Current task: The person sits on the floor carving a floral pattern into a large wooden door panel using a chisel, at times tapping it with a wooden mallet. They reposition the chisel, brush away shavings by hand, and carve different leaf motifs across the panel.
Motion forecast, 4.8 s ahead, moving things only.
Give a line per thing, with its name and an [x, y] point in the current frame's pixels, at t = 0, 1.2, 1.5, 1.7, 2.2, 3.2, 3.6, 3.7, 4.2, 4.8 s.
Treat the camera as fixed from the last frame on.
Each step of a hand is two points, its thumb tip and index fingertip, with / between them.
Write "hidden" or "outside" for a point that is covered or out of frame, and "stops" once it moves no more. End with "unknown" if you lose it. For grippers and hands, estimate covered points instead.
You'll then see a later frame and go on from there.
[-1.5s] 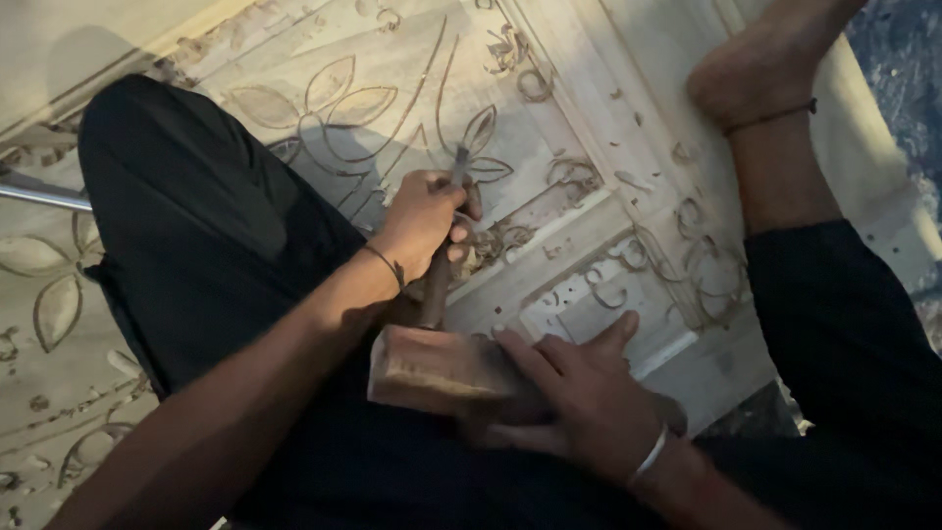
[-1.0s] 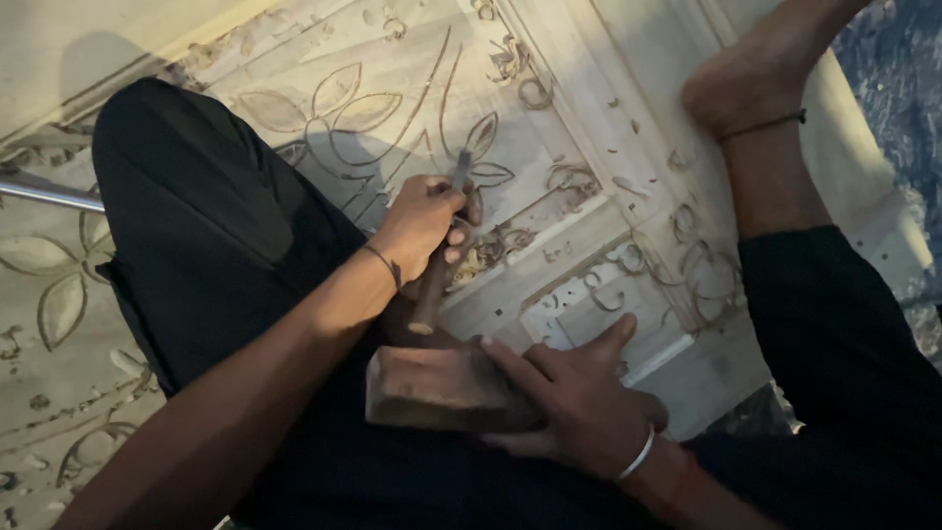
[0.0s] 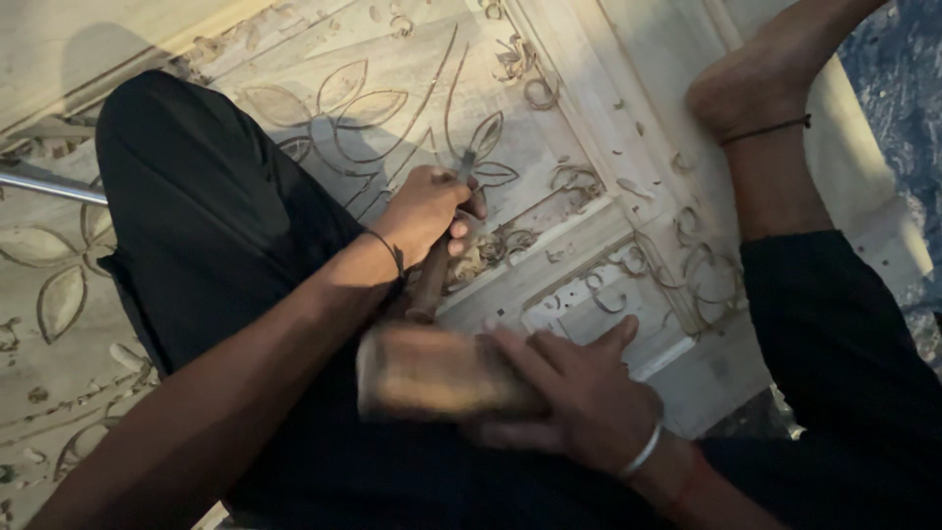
wood-handled carving chisel: [445, 238] [443, 226] [441, 228] [441, 226] [441, 228] [438, 222] [434, 213] [439, 201] [429, 227] [432, 229]
wooden block mallet: [490, 383] [491, 375] [489, 388] [483, 387] [480, 365] [470, 362] [461, 369] [463, 351] [458, 382] [458, 400]
left hand: [469, 193]/[474, 206] [470, 180]/[477, 187] [469, 182]/[471, 193] [470, 180]/[471, 197] [466, 182]/[469, 186] [468, 180]/[472, 187] [469, 169]/[469, 177] [473, 162]/[473, 171] [463, 185]/[465, 196] [463, 184]/[466, 196]
right hand: [492, 433]/[497, 322] [486, 422]/[483, 319] [478, 443]/[482, 325] [486, 449]/[485, 328] [475, 425]/[486, 304] [468, 421]/[473, 312] [453, 417]/[463, 304] [461, 412]/[472, 298] [458, 442]/[461, 317] [482, 450]/[468, 328]

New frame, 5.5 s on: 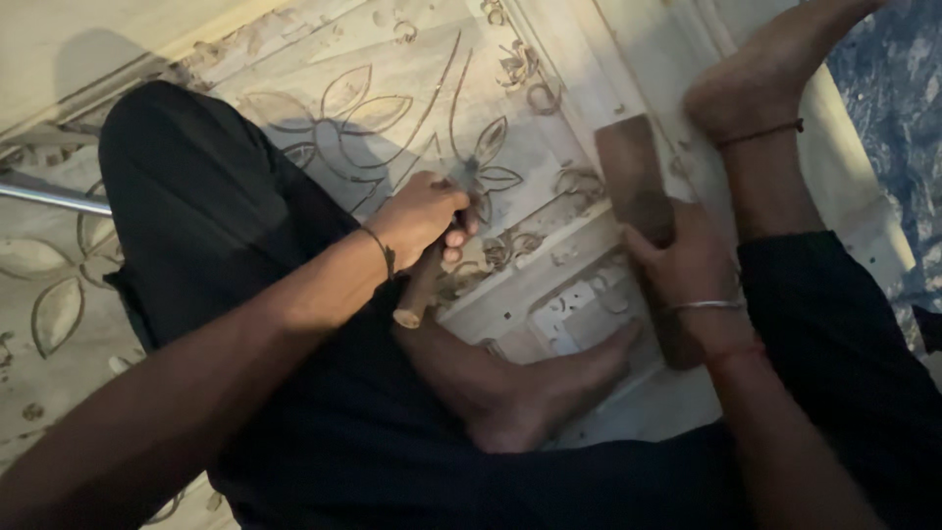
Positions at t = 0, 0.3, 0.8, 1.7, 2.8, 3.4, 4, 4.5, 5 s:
wood-handled carving chisel: [440, 243] [452, 251] [469, 259] [493, 239] [473, 235] [478, 235] [478, 240] [481, 227] [486, 245]
left hand: [467, 199]/[473, 203] [471, 202]/[480, 208] [484, 214]/[484, 229] [505, 190]/[498, 214] [482, 175]/[491, 207] [482, 176]/[491, 205] [486, 185]/[492, 205] [492, 173]/[492, 195] [490, 187]/[496, 208]
right hand: [606, 239]/[643, 207] [566, 242]/[566, 225] [473, 271]/[482, 231] unknown

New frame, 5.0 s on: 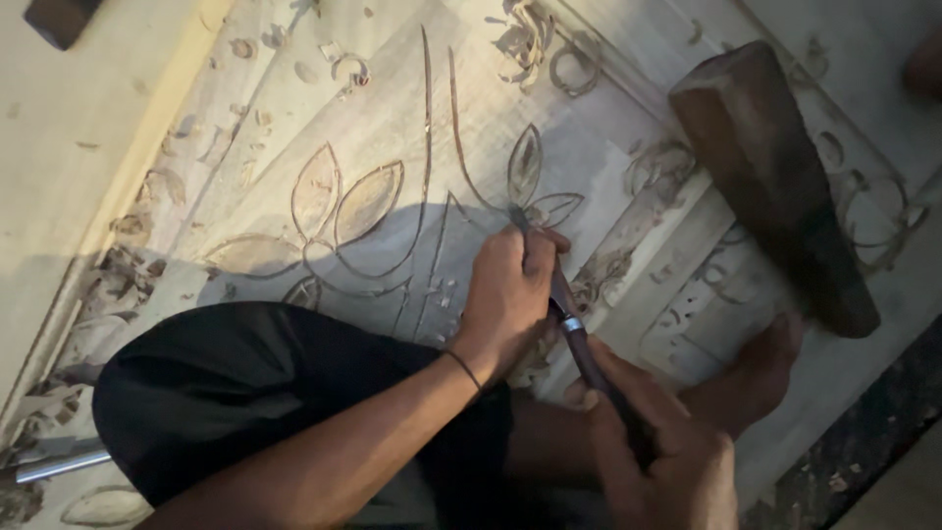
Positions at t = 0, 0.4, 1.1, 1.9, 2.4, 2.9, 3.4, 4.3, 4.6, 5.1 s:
wood-handled carving chisel: [571, 322] [567, 319] [561, 310] [557, 297] [554, 279] [551, 271] [548, 265] [552, 265] [561, 289] [571, 297]
left hand: [545, 235]/[559, 249] [543, 230]/[555, 247] [545, 225]/[556, 245] [547, 221]/[554, 241] [548, 209]/[557, 231] [550, 197]/[558, 223] [551, 192]/[553, 213] [557, 200]/[561, 219] [553, 225]/[559, 239] [558, 229]/[566, 247]
right hand: [607, 411]/[599, 350] [591, 394]/[592, 339] [583, 386]/[587, 340] [572, 375]/[580, 327] [566, 362]/[575, 318] [559, 348]/[571, 300] [556, 345]/[567, 302] [561, 340]/[570, 289] [573, 365]/[581, 314] [608, 386]/[613, 329]

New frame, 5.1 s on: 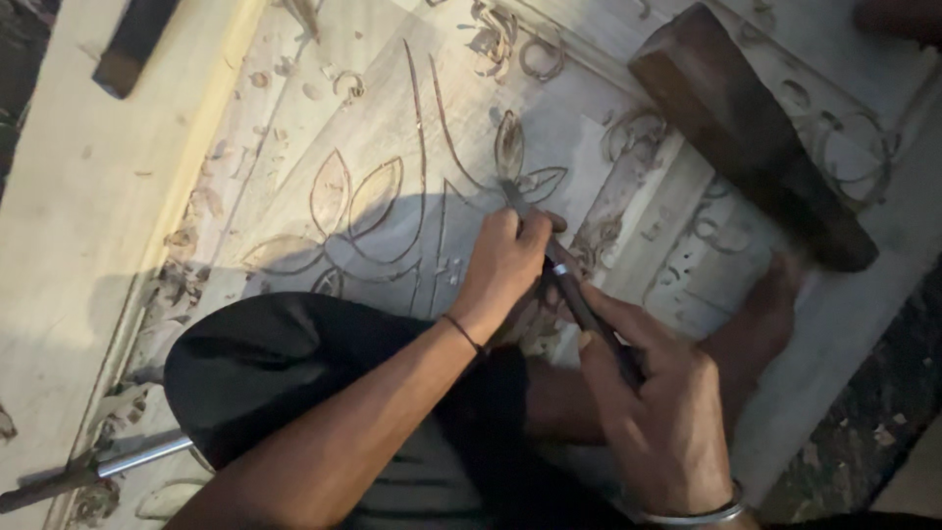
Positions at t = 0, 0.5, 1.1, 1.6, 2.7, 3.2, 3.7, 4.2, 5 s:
wood-handled carving chisel: [559, 271] [560, 269] [557, 258] [558, 256] [552, 256] [546, 250] [540, 243] stops
left hand: [544, 215]/[556, 231] [545, 207]/[559, 226] [542, 202]/[556, 220] [548, 201]/[560, 218] [539, 196]/[553, 214] [539, 193]/[554, 219] [538, 182]/[553, 213] [542, 184]/[551, 206] [526, 174]/[547, 208]
right hand: [594, 339]/[594, 289] [592, 339]/[591, 291] [588, 333]/[590, 288] [587, 333]/[588, 293] [571, 322]/[576, 285] [558, 325]/[563, 284] [551, 317]/[560, 277] [548, 311]/[555, 268] [554, 288]/[548, 253]

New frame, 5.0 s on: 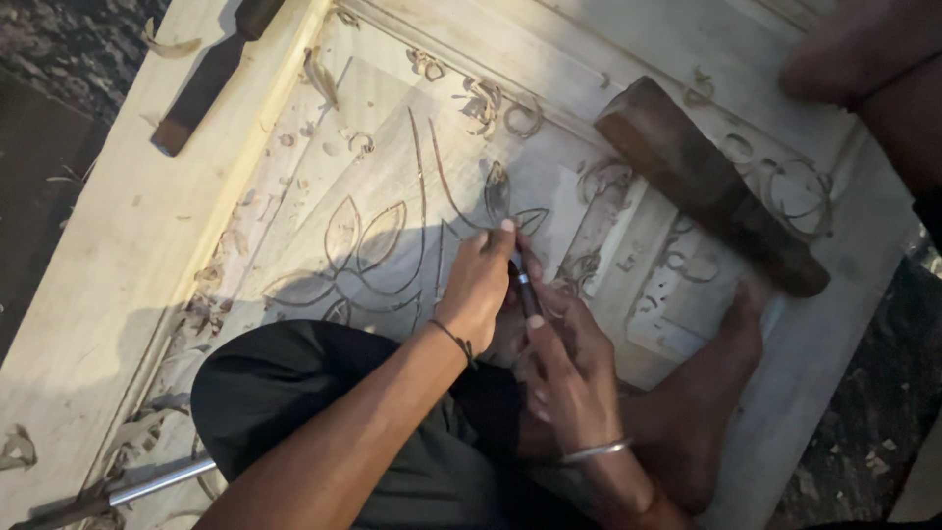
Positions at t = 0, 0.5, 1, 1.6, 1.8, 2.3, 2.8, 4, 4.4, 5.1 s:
wood-handled carving chisel: [521, 274] [521, 274] [518, 272] [510, 257] [502, 244] [464, 236] [423, 207] hidden [475, 145] [580, 125]
left hand: [508, 219]/[528, 249] [508, 215]/[526, 250] [507, 212]/[525, 247] [497, 198]/[525, 225] [486, 191]/[517, 211] [478, 203]/[490, 174] [468, 191]/[475, 180] [506, 197]/[505, 176] [503, 171]/[511, 160] [538, 188]/[546, 184]
right hand: [535, 318]/[530, 288] [535, 314]/[532, 283] [531, 314]/[528, 280] [521, 292]/[517, 253] [511, 263]/[507, 238] [464, 216]/[445, 196] [220, 429]/[184, 403] [131, 299]/[211, 307] [538, 128]/[525, 197] [583, 141]/[610, 81]

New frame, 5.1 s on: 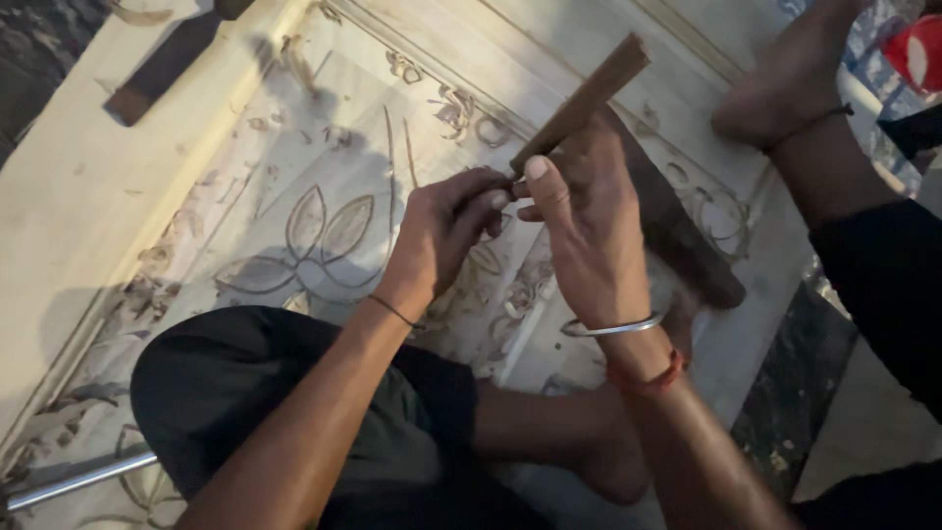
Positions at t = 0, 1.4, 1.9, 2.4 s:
wood-handled carving chisel: [548, 140] [492, 98] [485, 88] [491, 85]
left hand: [505, 195]/[511, 192] [489, 59]/[471, 55] [474, 100]/[480, 84] [485, 110]/[494, 107]
right hand: [552, 152]/[577, 102] [509, 60]/[499, 57] [487, 43]/[482, 44] unknown

